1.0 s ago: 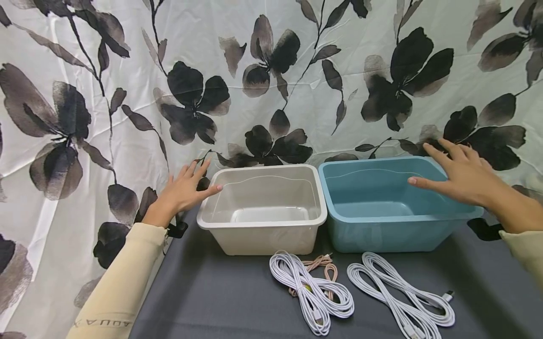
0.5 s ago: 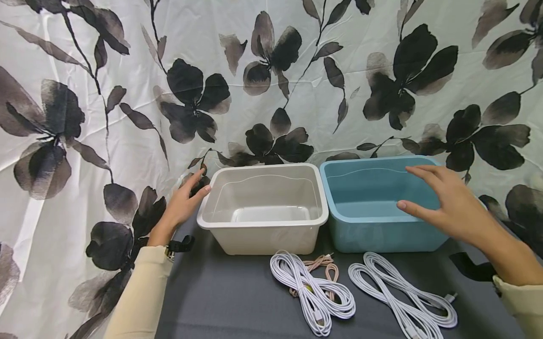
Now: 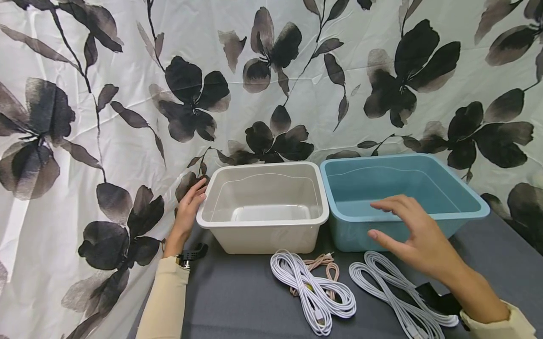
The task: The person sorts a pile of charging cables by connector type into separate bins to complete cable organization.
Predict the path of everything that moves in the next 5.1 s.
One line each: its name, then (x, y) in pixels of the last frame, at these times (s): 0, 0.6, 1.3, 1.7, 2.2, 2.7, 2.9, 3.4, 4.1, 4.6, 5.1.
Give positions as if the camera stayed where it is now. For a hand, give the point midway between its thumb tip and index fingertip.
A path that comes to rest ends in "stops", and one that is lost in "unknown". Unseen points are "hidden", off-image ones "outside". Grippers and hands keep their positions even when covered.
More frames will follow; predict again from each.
white coiled charging cable: (411, 289) (411, 289) (412, 287) (411, 285) (413, 283) (415, 279) (415, 277) (410, 266) (400, 243) (393, 215) (388, 196)
right hand: (377, 221) (385, 258) (407, 281) (407, 284) (411, 283) (413, 279) (412, 276) (407, 267) (399, 245) (393, 217) (391, 200)

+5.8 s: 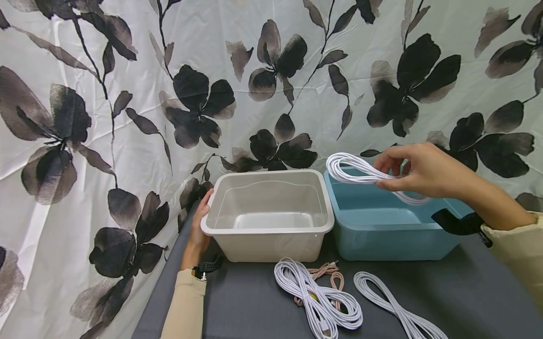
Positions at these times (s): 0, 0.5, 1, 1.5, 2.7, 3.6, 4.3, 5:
white coiled charging cable: (379, 176) (373, 166) (378, 172) (379, 182) (366, 217) stops
right hand: (383, 180) (375, 167) (380, 173) (383, 183) (384, 180) (404, 224) (404, 290) (400, 312)

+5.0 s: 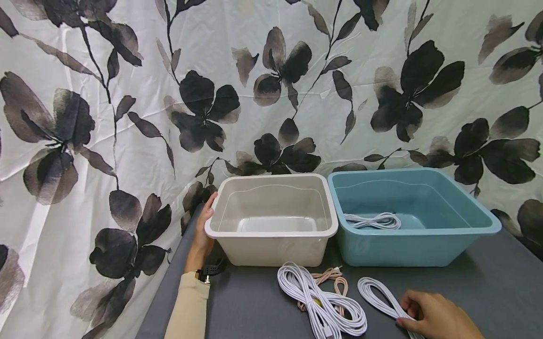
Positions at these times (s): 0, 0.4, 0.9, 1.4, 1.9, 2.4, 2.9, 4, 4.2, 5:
white coiled charging cable: (404, 316) (404, 316) (405, 316) (406, 314) (412, 305) (413, 297) (417, 285) (423, 238) (425, 225) (413, 193)
right hand: (405, 318) (405, 318) (405, 318) (402, 313) (409, 302) (409, 293) (410, 280) (420, 235) (421, 222) (410, 190)

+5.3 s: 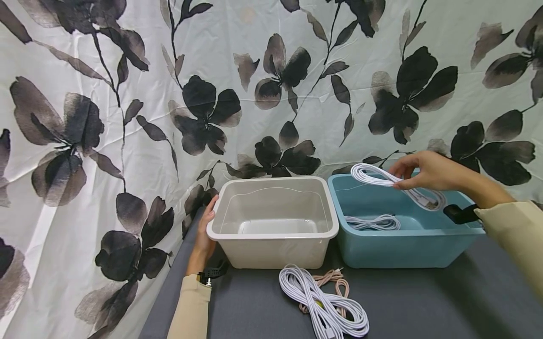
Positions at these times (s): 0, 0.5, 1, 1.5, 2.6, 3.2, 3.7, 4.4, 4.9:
white coiled charging cable: (402, 185) (389, 182) (387, 187) (383, 189) (365, 222) stops
right hand: (398, 183) (386, 181) (385, 186) (382, 189) (383, 177) (388, 194) (363, 246) (322, 284) (315, 296)

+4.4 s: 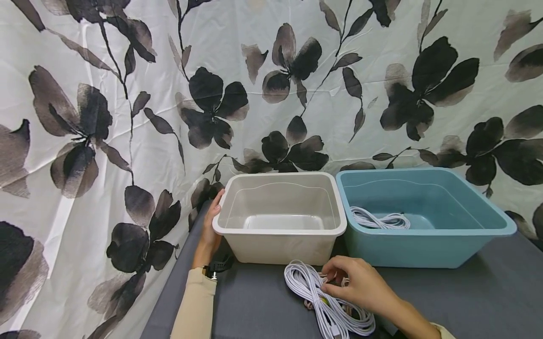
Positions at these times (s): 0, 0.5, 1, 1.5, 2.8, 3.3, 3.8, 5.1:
white coiled charging cable: (321, 303) (320, 302) (320, 302) (320, 301) (318, 298) (325, 293) (330, 285) (347, 269)
right hand: (329, 283) (321, 295) (319, 296) (320, 300) (317, 297) (323, 290) (328, 282) (344, 269)

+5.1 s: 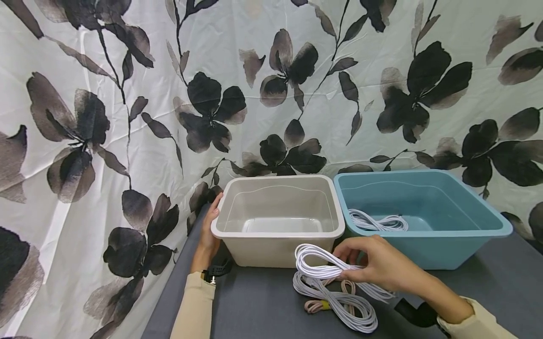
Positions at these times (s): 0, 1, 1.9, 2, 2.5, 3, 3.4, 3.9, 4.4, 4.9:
white coiled charging cable: (345, 270) (387, 196) (396, 178) (396, 179) (393, 184) (390, 191) (377, 215) stops
right hand: (343, 269) (389, 193) (396, 176) (396, 176) (393, 181) (390, 187) (388, 177) (390, 184) (378, 242) (355, 266)

